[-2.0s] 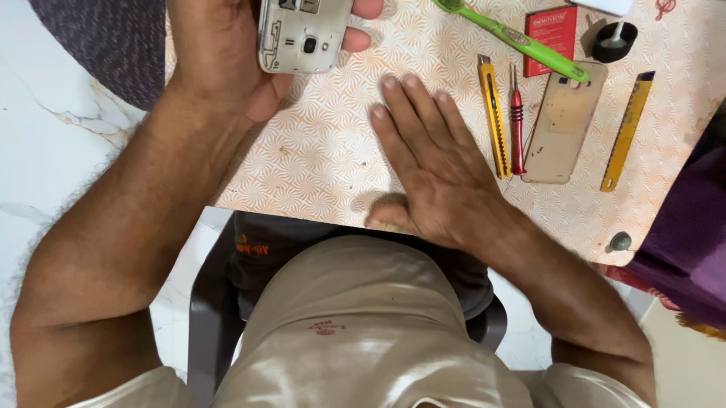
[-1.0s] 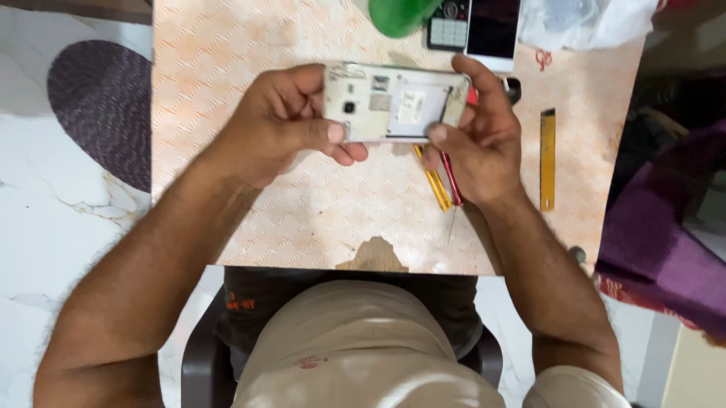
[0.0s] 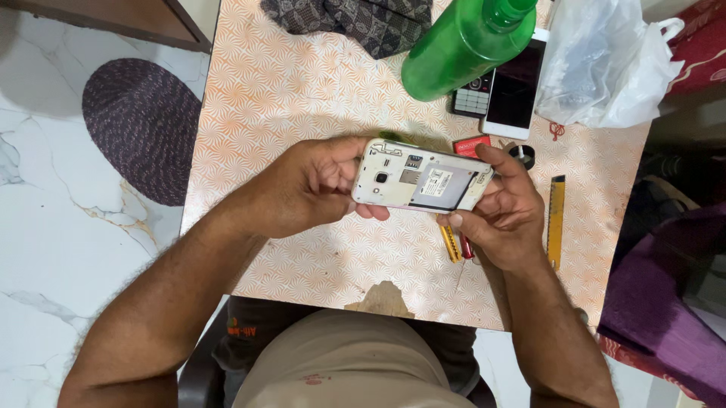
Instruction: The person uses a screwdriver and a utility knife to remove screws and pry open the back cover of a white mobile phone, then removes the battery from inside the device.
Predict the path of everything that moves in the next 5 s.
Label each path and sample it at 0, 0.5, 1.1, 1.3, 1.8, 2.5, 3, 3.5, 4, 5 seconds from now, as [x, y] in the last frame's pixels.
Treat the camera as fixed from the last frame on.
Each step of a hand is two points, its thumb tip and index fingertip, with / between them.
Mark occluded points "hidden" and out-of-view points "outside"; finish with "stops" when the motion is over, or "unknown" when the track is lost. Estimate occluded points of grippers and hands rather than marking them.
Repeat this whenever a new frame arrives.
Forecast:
white smartphone with open back: [422, 178] [418, 175] [413, 181] [411, 185] [411, 188] [409, 189] [407, 184] [382, 201] [379, 235] [373, 231]
yellow utility knife: [448, 237] [448, 237] [448, 237] [448, 237] [448, 237] [448, 237] [448, 237] [448, 237] [440, 209] [432, 207]
left hand: [353, 203]/[400, 143] [355, 156]/[389, 139] [355, 155]/[382, 161] [356, 162]/[380, 174] [355, 175]/[383, 178] [352, 178]/[383, 178] [348, 170]/[385, 162] [379, 182]/[386, 182] [379, 229]/[395, 204] [382, 220]/[391, 199]
right hand: [454, 216]/[482, 146] [452, 217]/[479, 153] [447, 218]/[473, 156] [448, 222]/[472, 153] [448, 221]/[466, 151] [445, 223]/[459, 153] [443, 220]/[460, 150] [446, 225]/[452, 196] [433, 218]/[438, 197] [428, 218]/[434, 201]

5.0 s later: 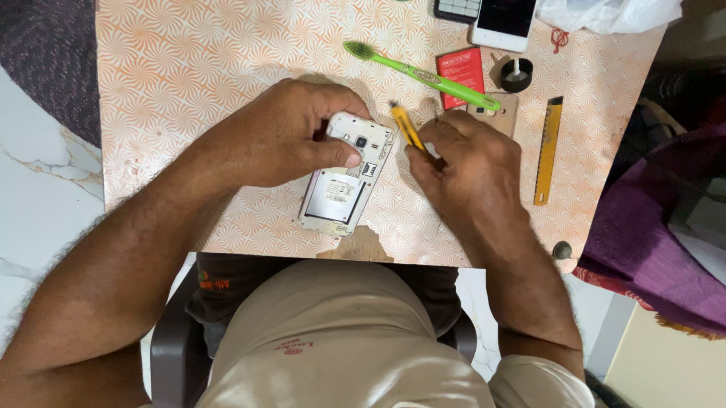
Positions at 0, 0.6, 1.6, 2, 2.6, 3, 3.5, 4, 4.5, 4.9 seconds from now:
white smartphone with open back: [346, 175] [345, 175] [345, 170] [339, 170] [333, 172] [333, 170] [332, 171] [332, 177] stops
yellow utility knife: [416, 143] [412, 147] [419, 155] [431, 122] [408, 148] [406, 148] [403, 152] [410, 164] [417, 170] [413, 174]
black cap with white nozzle: [516, 75] [516, 75] [516, 75] [527, 68] [537, 101] [533, 110] stops
left hand: [356, 161]/[367, 133] [357, 154]/[369, 124] [350, 148]/[367, 107] [352, 147]/[369, 108] [346, 149]/[364, 123] [346, 147]/[367, 121] [356, 146]/[365, 120] [366, 125]/[365, 123] [361, 130]/[363, 128] [364, 132]/[362, 126]
right hand: [411, 154]/[419, 134] [441, 120]/[448, 132] [400, 150]/[413, 145] [429, 126]/[441, 118] [409, 159]/[407, 133] [407, 158]/[403, 132] [402, 162]/[394, 143] [407, 156]/[395, 149] stops

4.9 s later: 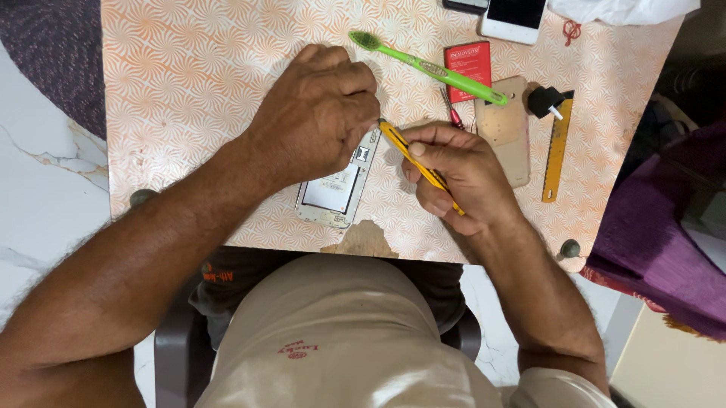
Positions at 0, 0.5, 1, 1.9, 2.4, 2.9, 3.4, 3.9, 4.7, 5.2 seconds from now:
yellow utility knife: [421, 167] [409, 166] [403, 169] [403, 169] [405, 170] [412, 173] [424, 157] [420, 155] [419, 154] [413, 158]
left hand: [372, 123]/[371, 117] [366, 127]/[370, 121] [356, 143]/[372, 119] [361, 146]/[370, 119] [369, 126]/[370, 122] [366, 130]/[366, 127] [362, 133]/[382, 118] [377, 127]/[387, 117] [387, 122]/[373, 114] [369, 98]/[366, 105]
right hand: [418, 147]/[404, 142] [409, 151]/[402, 145] [403, 159]/[394, 151] [403, 164]/[397, 151] [404, 162]/[395, 152] [410, 159]/[399, 151] [421, 152]/[422, 135] [422, 158]/[423, 139] [418, 160]/[422, 144] [406, 165]/[411, 143]

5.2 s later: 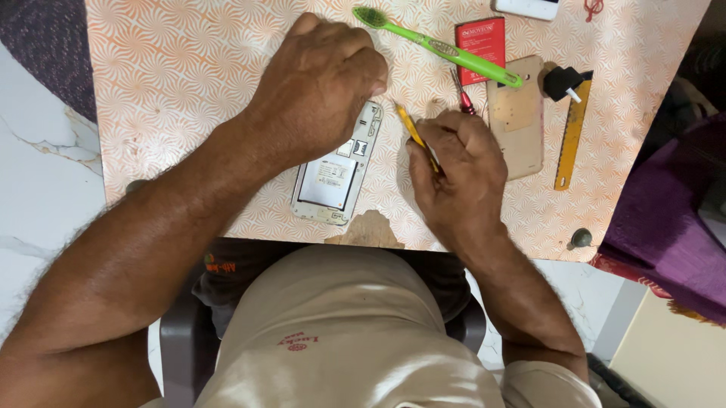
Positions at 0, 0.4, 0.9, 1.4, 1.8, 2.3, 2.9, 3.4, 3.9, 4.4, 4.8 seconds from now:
white smartphone with open back: [337, 161] [345, 158] [346, 158] [345, 159] [349, 156] [357, 167] [343, 160] [352, 162] [346, 162] [370, 156] [374, 142]
yellow utility knife: [421, 143] hidden hidden hidden hidden [415, 156] [415, 156] [434, 136] [486, 107] [451, 103] [468, 103]
left hand: [375, 77]/[372, 85] [348, 117]/[373, 87] [346, 124]/[375, 81] [346, 121]/[377, 84] [350, 118]/[376, 87] [354, 128]/[371, 84] [305, 79]/[328, 46] [333, 138]/[333, 75] [343, 151]/[326, 80] [377, 180]/[347, 75] [384, 161]/[366, 96]
right hand: [414, 150]/[420, 126] [401, 126]/[403, 109] [388, 112]/[387, 99] [397, 116]/[397, 110] [398, 107]/[402, 100] [556, 160]/[571, 164] [522, 138]/[541, 130] [419, 144]/[431, 126] [476, 107]/[474, 87] [432, 109]/[435, 86] [454, 95]/[457, 68]

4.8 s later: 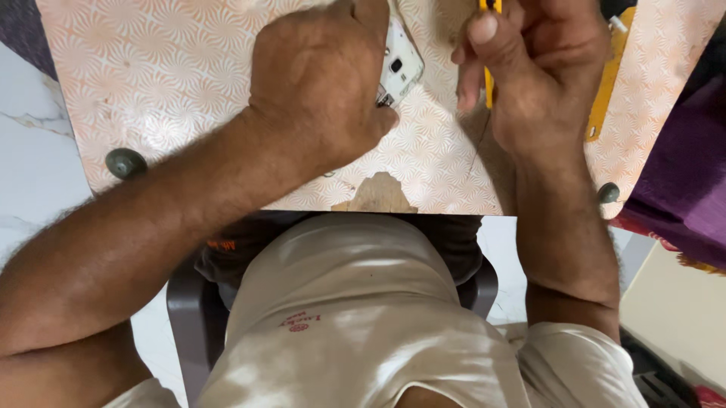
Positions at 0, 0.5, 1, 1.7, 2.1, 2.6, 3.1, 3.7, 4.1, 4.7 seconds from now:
white smartphone with open back: [383, 91] [361, 94] [353, 83] [354, 64] [396, 28] [393, 26] [394, 22] [386, 21] [385, 24] [359, 50]
yellow utility knife: [490, 40] [464, 61] [471, 82] [465, 63] hidden hidden hidden hidden hidden hidden
left hand: [395, 114]/[371, 33] [383, 53]/[374, 29] [348, 58]/[379, 9] [343, 32]/outside [371, 3]/outside outside [328, 1]/outside [325, 3]/outside [318, 2]/outside outside
right hand: [484, 22]/outside [478, 80]/[480, 40] [480, 86]/[478, 55] [474, 69]/[501, 38] [430, 34]/outside [427, 15]/outside [426, 18]/outside [416, 24]/outside [410, 28]/outside [371, 67]/outside

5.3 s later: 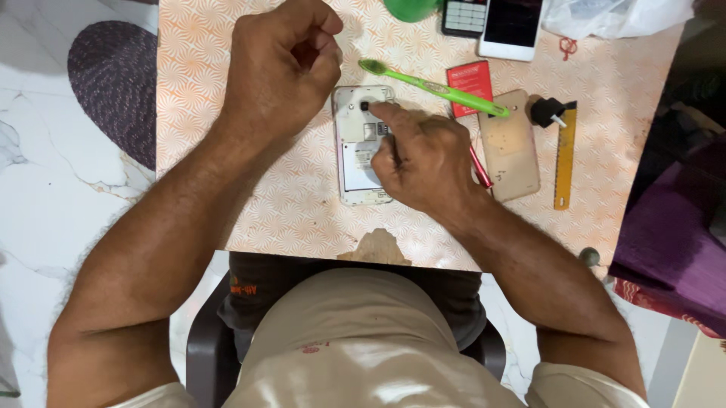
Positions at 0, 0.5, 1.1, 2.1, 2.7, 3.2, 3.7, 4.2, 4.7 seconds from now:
left hand: [329, 51]/[335, 39] [394, 76]/[382, 70] [367, 47]/[357, 41] [375, 64]/[373, 44] [377, 63]/[374, 45] [376, 63]/[373, 46] [372, 65]/[373, 45] [373, 65]/[371, 50] [373, 63]/[372, 44]
right hand: [388, 138]/[377, 104] [374, 135]/[377, 122] [377, 132]/[384, 123] [380, 133]/[384, 121] [378, 134]/[382, 123] stops

